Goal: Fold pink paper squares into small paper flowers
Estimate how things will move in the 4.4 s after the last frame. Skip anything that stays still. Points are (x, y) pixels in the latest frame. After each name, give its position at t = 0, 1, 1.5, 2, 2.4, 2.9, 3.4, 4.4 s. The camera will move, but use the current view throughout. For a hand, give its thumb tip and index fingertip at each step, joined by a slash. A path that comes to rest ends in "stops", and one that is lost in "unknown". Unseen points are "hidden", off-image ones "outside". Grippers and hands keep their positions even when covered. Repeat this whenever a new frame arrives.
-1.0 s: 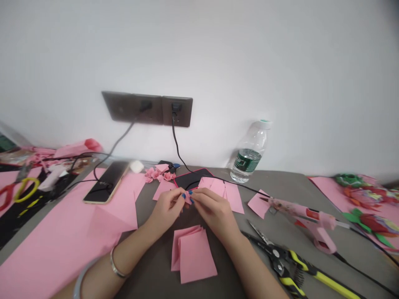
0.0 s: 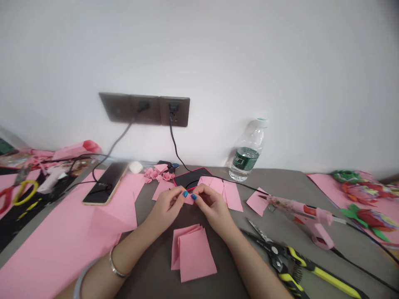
left hand: (186, 192)/(186, 203) (187, 196)/(188, 196) (187, 196)/(189, 199) (188, 198)/(193, 202) (185, 191)/(191, 191) (188, 196)/(190, 201) (185, 198)/(186, 204) (183, 197)/(180, 204)

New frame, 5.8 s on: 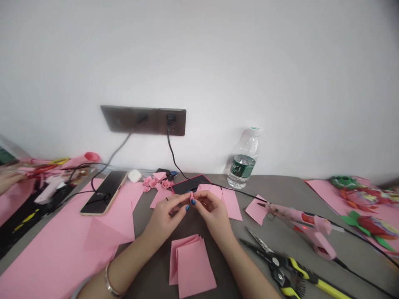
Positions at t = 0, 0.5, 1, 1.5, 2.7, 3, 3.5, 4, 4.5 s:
left hand: (184, 206)/(194, 195) (185, 206)/(193, 196) (185, 205)/(193, 196) (186, 203)/(195, 196) (187, 201)/(191, 200) (185, 202)/(189, 201) (185, 203)/(185, 196) (183, 205)/(188, 196) (185, 202)/(188, 202)

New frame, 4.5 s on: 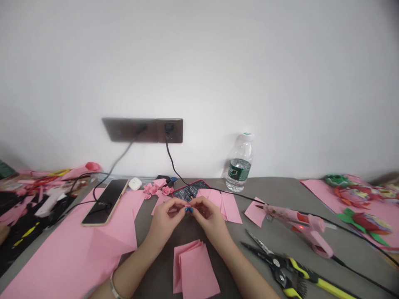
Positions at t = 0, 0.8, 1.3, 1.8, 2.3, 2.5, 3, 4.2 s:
left hand: (186, 208)/(189, 207) (184, 210)/(190, 202) (184, 210)/(193, 205) (183, 211)/(191, 208) (184, 212)/(185, 204) stops

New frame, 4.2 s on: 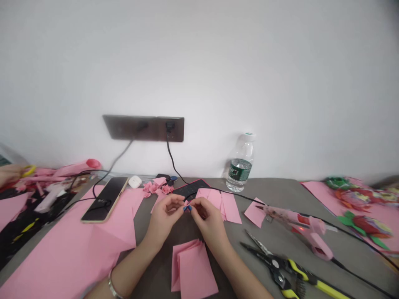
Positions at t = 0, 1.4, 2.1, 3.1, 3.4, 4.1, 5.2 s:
left hand: (185, 207)/(184, 201) (186, 206)/(182, 204) (181, 203)/(179, 203) (183, 206)/(187, 210) (185, 206)/(180, 201) (183, 208)/(182, 208) (184, 208)/(184, 202)

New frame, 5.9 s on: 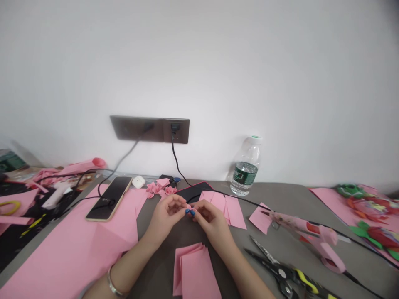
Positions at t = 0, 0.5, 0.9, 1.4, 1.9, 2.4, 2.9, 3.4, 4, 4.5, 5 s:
right hand: (191, 210)/(193, 212) (193, 209)/(193, 212) (194, 209)/(193, 213) (193, 208)/(195, 213) (192, 211)/(194, 215) (192, 209)/(192, 213) (191, 210)/(192, 213) (191, 211)/(192, 213) (197, 209)/(196, 212) (200, 209)/(197, 210) (196, 206)/(193, 201)

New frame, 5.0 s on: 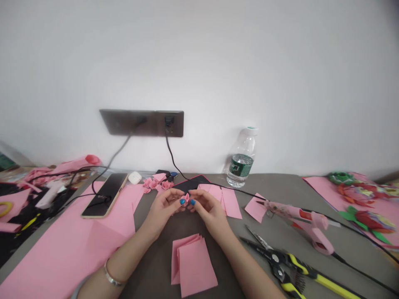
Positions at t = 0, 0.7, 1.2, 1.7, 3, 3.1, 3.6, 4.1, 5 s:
left hand: (186, 199)/(184, 196) (186, 199)/(185, 197) (185, 197)/(185, 195) (185, 197)/(184, 190) (188, 203)/(184, 196) (189, 204)/(185, 197) (191, 205)/(189, 192) (189, 202)/(188, 200) (189, 202)/(189, 202)
right hand: (192, 200)/(189, 195) (190, 201)/(191, 196) (193, 203)/(189, 206) (196, 202)/(193, 203) (193, 204)/(190, 209) (193, 205)/(190, 209) (196, 202)/(193, 205) (193, 201)/(189, 202) (191, 201)/(193, 202)

